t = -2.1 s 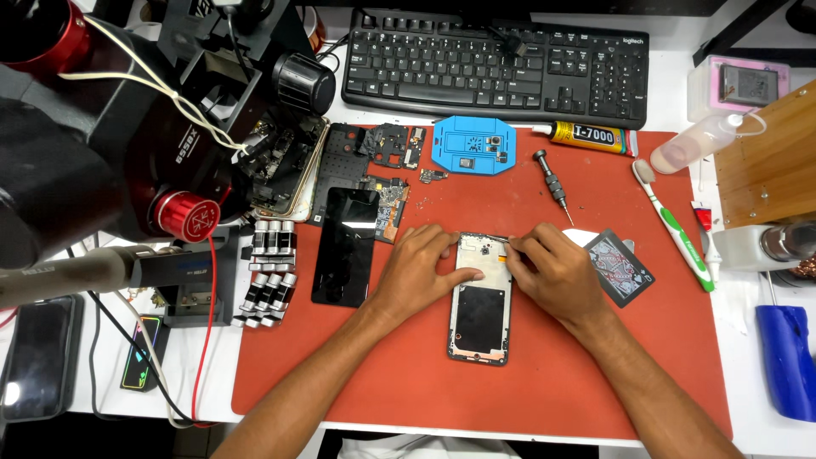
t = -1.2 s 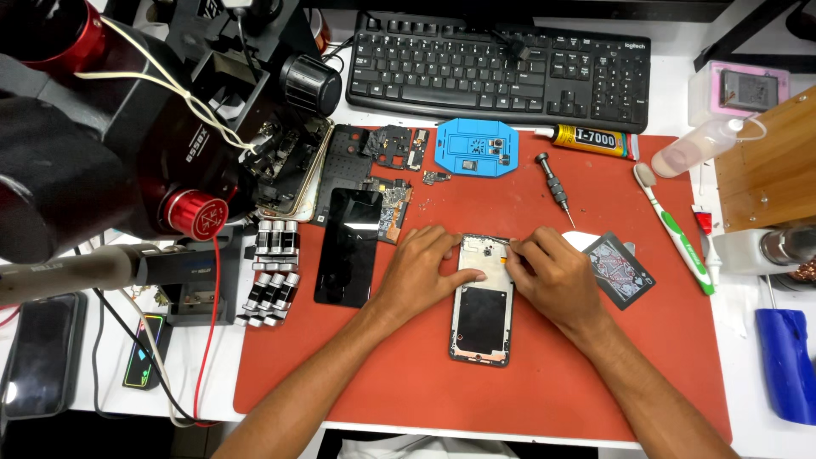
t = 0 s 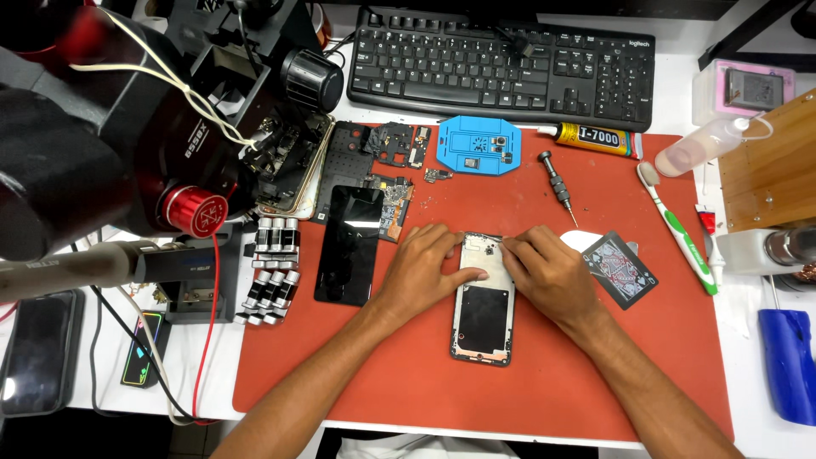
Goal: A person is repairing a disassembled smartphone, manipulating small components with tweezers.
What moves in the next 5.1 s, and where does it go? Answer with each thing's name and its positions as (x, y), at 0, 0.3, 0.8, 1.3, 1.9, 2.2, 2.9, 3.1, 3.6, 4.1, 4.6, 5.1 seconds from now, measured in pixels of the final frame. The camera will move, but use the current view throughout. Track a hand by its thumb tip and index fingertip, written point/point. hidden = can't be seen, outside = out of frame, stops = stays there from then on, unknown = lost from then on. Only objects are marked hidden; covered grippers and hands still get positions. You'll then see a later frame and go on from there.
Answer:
left hand: (481, 277)/(465, 237) (482, 276)/(465, 237) (470, 257)/(478, 249) (428, 211)/(426, 211) (428, 218)/(426, 207) (474, 270)/(458, 237) (478, 279)/(463, 241) stops
right hand: (507, 243)/(510, 248) (495, 251)/(496, 254) (496, 255)/(496, 251) (505, 249)/(506, 245) (513, 244)/(513, 237) (508, 246)/(507, 245) (505, 244)/(506, 247) (502, 242)/(503, 246) (502, 235)/(501, 237) (504, 243)/(503, 246) (501, 239)/(503, 243) (508, 242)/(508, 247)

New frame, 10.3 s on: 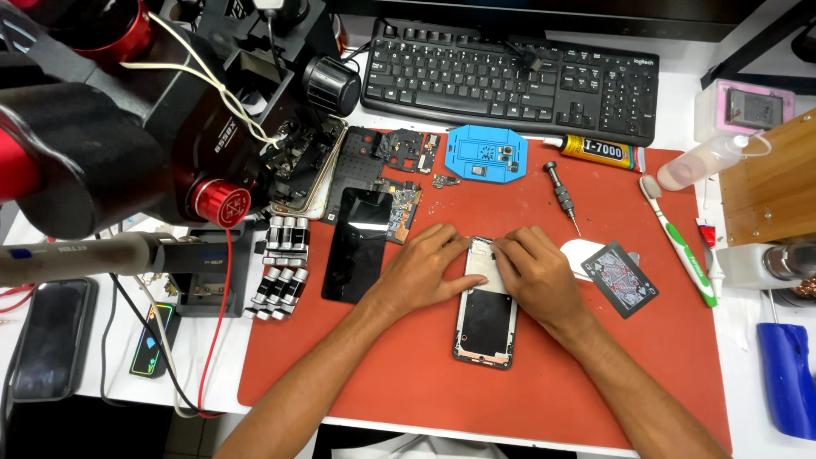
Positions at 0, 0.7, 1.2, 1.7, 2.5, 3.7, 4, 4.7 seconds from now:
left hand: (483, 281)/(471, 244) (484, 280)/(472, 243) (482, 280)/(470, 241) (468, 252)/(466, 232) (467, 241)/(475, 235) (433, 207)/(427, 207) (426, 207)/(430, 205) (481, 274)/(477, 244)

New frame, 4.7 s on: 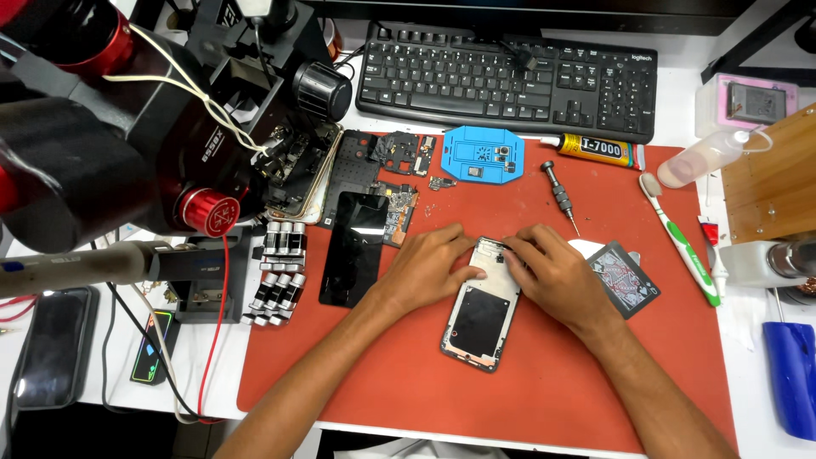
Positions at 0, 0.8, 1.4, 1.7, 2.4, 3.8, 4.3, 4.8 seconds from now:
right hand: (508, 251)/(507, 246) (515, 245)/(512, 243) (514, 240)/(511, 244) (517, 243)/(515, 246) (509, 242)/(511, 243) (510, 233)/(512, 234) (515, 238)/(517, 238) (512, 240)/(510, 241)

